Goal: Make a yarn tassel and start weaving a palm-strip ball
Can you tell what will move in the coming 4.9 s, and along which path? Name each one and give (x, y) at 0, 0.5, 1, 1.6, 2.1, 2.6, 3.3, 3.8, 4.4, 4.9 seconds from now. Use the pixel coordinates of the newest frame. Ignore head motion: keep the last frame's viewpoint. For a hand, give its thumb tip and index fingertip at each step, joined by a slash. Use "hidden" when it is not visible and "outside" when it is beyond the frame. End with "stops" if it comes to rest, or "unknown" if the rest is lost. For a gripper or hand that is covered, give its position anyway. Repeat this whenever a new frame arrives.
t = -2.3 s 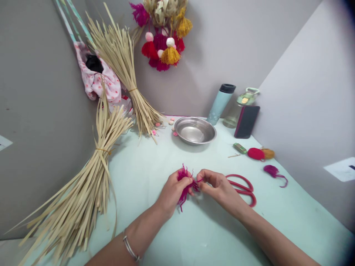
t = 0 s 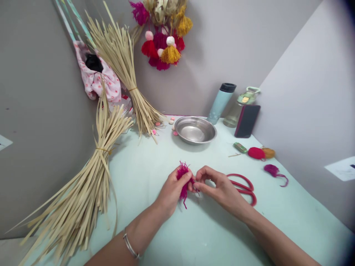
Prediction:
left hand: (193, 171)/(193, 177) (199, 178)/(195, 180) (195, 175)/(193, 178) (196, 177)/(194, 180) (194, 178)/(194, 181) (196, 174)/(193, 178) (198, 177)/(194, 179) (195, 173)/(193, 175) (195, 180)/(191, 179) (189, 167)/(188, 176)
right hand: (195, 180)/(198, 181) (200, 173)/(202, 178) (202, 169)/(201, 176) (197, 178)/(201, 178) (197, 179)/(198, 175) (196, 179)/(198, 175) (197, 176)/(202, 175) (197, 176)/(202, 176) (195, 181)/(199, 180) (195, 178)/(198, 177)

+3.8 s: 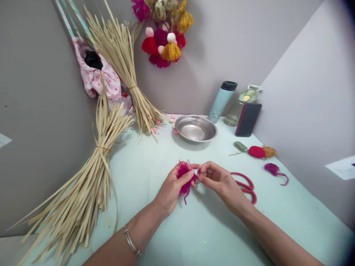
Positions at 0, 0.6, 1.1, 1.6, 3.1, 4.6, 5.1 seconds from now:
left hand: (196, 171)/(194, 173) (195, 178)/(192, 178) (190, 166)/(189, 175) (197, 174)/(194, 177) (196, 175)/(194, 176) (191, 170)/(190, 169) (194, 171)/(191, 171)
right hand: (198, 175)/(203, 174) (196, 180)/(200, 179) (195, 176)/(199, 176) (197, 174)/(201, 173) (197, 174)/(201, 174) (200, 166)/(203, 169) (196, 171)/(197, 185)

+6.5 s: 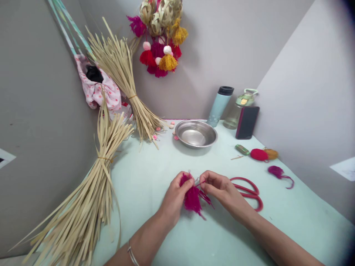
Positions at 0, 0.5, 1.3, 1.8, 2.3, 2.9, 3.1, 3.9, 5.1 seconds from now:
left hand: (195, 179)/(192, 183) (193, 178)/(191, 172) (201, 187)/(202, 180) (198, 180)/(196, 186) (203, 185)/(200, 190) (199, 185)/(197, 186) (198, 186)/(197, 187) (196, 178)/(195, 182) (201, 188)/(197, 180)
right hand: (200, 183)/(202, 187) (201, 181)/(203, 185) (202, 179)/(204, 182) (201, 178)/(203, 180) (199, 183)/(208, 193) (198, 183)/(201, 186) (198, 186)/(200, 189) (199, 181)/(202, 186) (197, 182)/(199, 185)

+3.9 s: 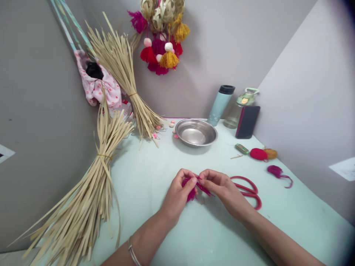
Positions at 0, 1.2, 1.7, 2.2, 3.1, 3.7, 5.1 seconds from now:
left hand: (195, 176)/(194, 180) (200, 186)/(196, 179) (197, 179)/(196, 183) (200, 183)/(199, 187) (200, 183)/(197, 185) (199, 183)/(197, 186) (197, 183)/(194, 179)

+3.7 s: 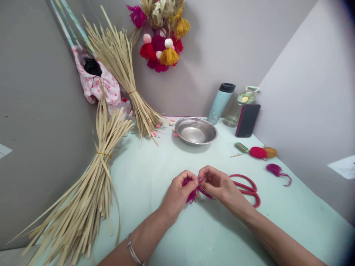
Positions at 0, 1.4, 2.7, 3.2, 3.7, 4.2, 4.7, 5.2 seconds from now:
left hand: (199, 182)/(196, 185) (197, 181)/(194, 178) (198, 177)/(193, 178) (200, 178)/(194, 180) (198, 177)/(192, 177) (188, 170)/(187, 174) (200, 178)/(196, 181) (191, 172)/(189, 176)
right hand: (198, 182)/(200, 180) (198, 180)/(201, 188) (200, 177)/(202, 184) (199, 178)/(199, 182) (198, 180)/(199, 187) (197, 181)/(197, 185) (202, 178)/(203, 183) (194, 187)/(197, 194)

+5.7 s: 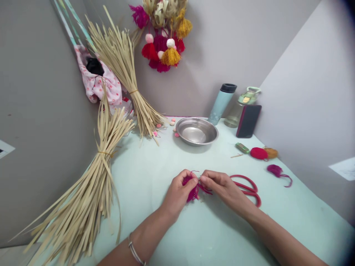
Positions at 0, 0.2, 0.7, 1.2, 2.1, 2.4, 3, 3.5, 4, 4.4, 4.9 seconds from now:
left hand: (199, 177)/(196, 182) (199, 177)/(195, 180) (198, 181)/(196, 184) (200, 177)/(197, 181) (200, 180)/(196, 181) (199, 178)/(195, 181) (198, 174)/(195, 178) (195, 172)/(193, 176) (198, 176)/(195, 182) (198, 175)/(194, 181) (195, 171)/(192, 177)
right hand: (200, 177)/(206, 190) (199, 177)/(201, 183) stops

